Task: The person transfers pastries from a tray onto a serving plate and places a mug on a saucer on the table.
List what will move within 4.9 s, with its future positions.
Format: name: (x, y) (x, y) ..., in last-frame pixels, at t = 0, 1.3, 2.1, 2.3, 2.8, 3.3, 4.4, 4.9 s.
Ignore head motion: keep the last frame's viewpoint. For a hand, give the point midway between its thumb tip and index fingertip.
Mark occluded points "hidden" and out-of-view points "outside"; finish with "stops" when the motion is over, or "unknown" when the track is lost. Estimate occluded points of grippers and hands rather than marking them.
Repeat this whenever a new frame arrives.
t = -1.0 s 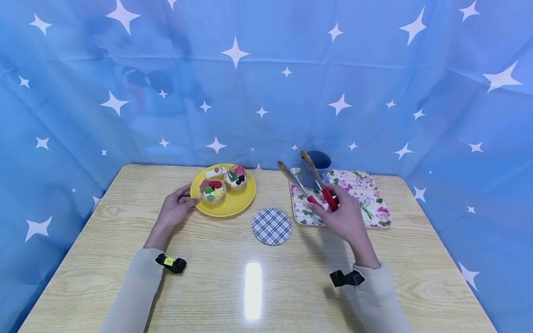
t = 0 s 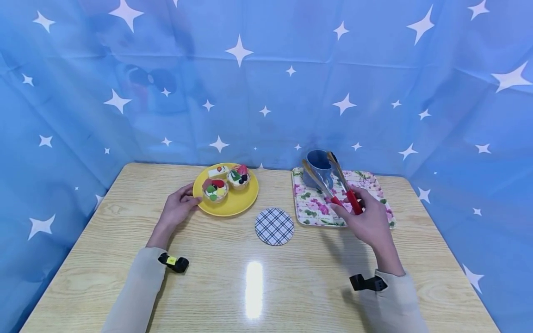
metal tongs with red handles: (342, 195) (365, 207) (378, 226) (381, 229) (388, 238) (392, 243) stops
right hand: (349, 196) (373, 209) (386, 225) (389, 229) (395, 237) (399, 242) stops

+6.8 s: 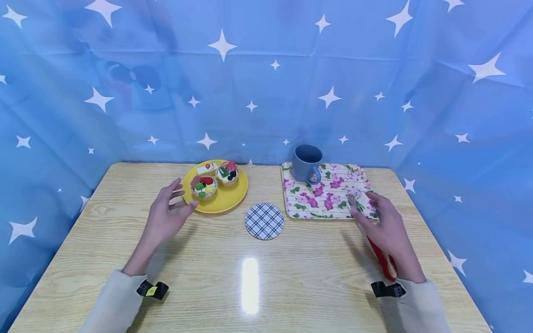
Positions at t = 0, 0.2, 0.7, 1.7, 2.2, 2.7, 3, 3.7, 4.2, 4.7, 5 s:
left hand: (194, 190) (198, 192) (220, 200) (252, 215) (259, 218) (260, 221) stops
right hand: (367, 202) (365, 199) (356, 191) (338, 177) (333, 170) (328, 168) (325, 173) (319, 172) stops

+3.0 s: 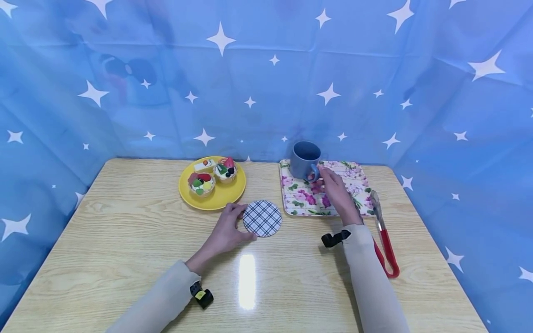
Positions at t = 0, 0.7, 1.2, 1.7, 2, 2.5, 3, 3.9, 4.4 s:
right hand: (323, 171) (317, 170) (317, 170) (317, 170) (318, 170) (319, 171) (321, 173) (318, 177) (315, 180)

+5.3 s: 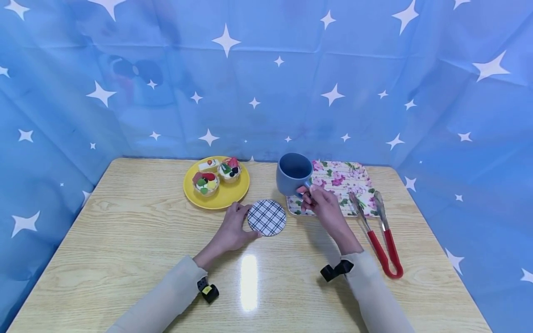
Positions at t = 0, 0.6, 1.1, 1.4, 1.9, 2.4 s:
blue mug: (294, 174) (287, 181) (280, 189) (275, 195) (271, 202) (271, 202)
right hand: (312, 190) (306, 198) (300, 205) (296, 211) (292, 218) (292, 218)

